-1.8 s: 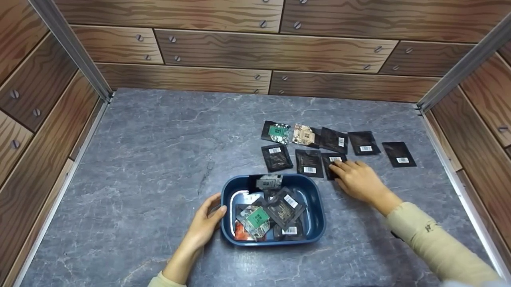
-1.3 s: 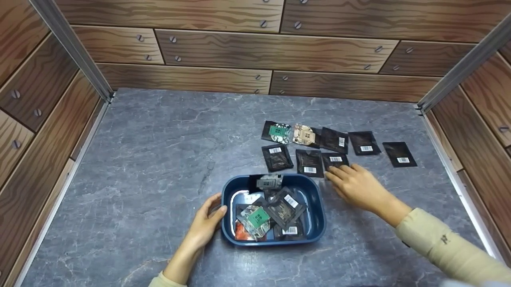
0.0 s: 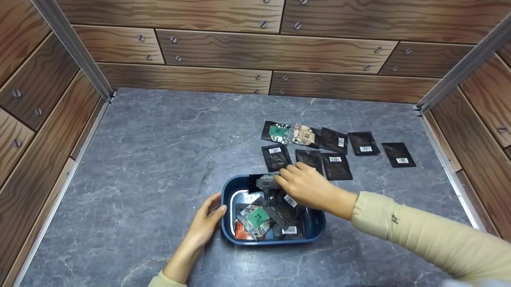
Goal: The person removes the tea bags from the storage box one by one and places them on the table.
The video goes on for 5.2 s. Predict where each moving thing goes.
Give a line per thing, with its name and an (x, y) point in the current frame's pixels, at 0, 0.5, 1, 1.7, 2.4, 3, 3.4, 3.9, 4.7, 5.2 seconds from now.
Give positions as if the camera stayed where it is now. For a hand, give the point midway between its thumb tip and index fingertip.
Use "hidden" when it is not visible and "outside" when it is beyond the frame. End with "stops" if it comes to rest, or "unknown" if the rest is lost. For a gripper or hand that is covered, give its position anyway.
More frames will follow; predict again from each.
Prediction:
black tea bag with barcode: (285, 210) (285, 210) (282, 213) (277, 212) (281, 209) (300, 195) (325, 180) (348, 171) (360, 162) (360, 165)
right hand: (287, 182) (284, 200) (287, 213) (284, 210) (291, 204) (311, 192) (336, 181) (355, 173) (369, 166) (368, 171)

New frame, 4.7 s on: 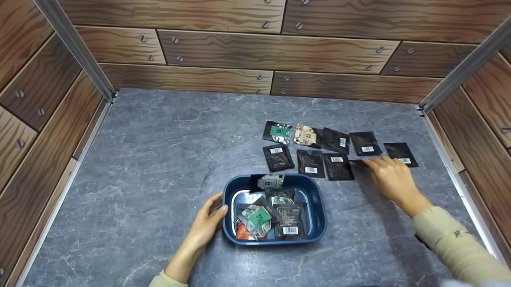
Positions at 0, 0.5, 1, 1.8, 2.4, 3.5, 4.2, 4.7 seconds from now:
right hand: (371, 166) (370, 171) (370, 175) (363, 177) (341, 182) (300, 204) (280, 220) (266, 223)

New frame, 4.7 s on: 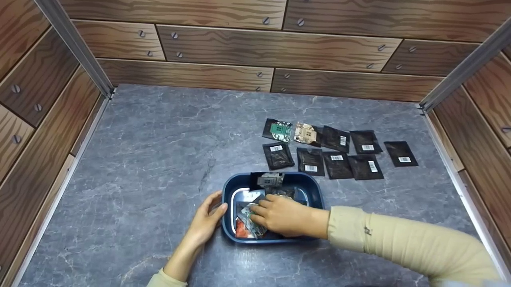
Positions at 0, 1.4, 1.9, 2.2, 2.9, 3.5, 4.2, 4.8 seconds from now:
green patterned tea bag: (252, 218) (251, 215) (255, 213) (265, 209) (293, 201) (322, 190) (359, 175) (379, 171)
right hand: (265, 221) (263, 213) (268, 209) (278, 206) (310, 199) (336, 193) (370, 179) (392, 175)

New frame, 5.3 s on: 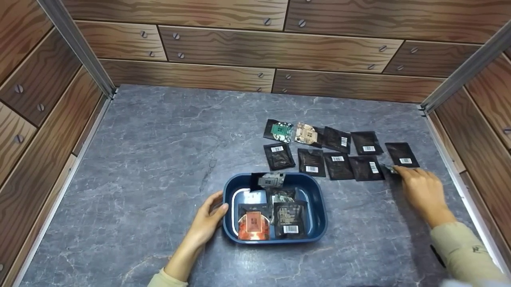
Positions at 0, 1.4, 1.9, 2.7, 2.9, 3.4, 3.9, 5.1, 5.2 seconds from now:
right hand: (403, 174) (400, 181) (380, 183) (335, 193) (325, 199) (310, 212) (297, 221) (295, 227) (293, 227)

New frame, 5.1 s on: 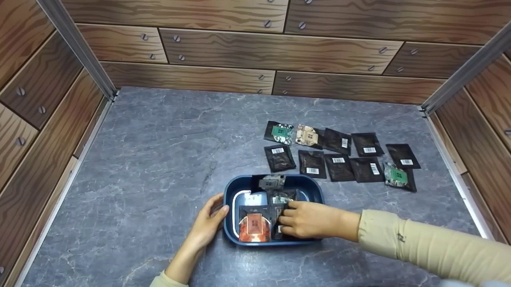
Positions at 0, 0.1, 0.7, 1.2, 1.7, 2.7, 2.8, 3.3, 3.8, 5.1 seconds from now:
black tea bag with barcode: (283, 222) (283, 222) (281, 212) (291, 204) (317, 191) (337, 187) (337, 187) (334, 191) (334, 193) hidden
right hand: (296, 229) (294, 228) (287, 222) (299, 214) (325, 199) (349, 190) (348, 191) (342, 195) (336, 200) (318, 199)

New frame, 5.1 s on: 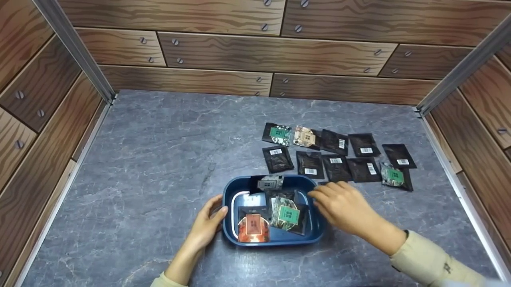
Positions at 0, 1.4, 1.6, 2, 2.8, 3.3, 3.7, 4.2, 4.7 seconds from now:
red patterned tea bag: (253, 224) (253, 224) (245, 223) (245, 223) (252, 224) (265, 214) (289, 205) (320, 198) (347, 191)
right hand: (316, 199) (256, 236) (254, 236) (254, 236) (260, 227) (272, 219) (303, 209) (329, 203) (360, 193)

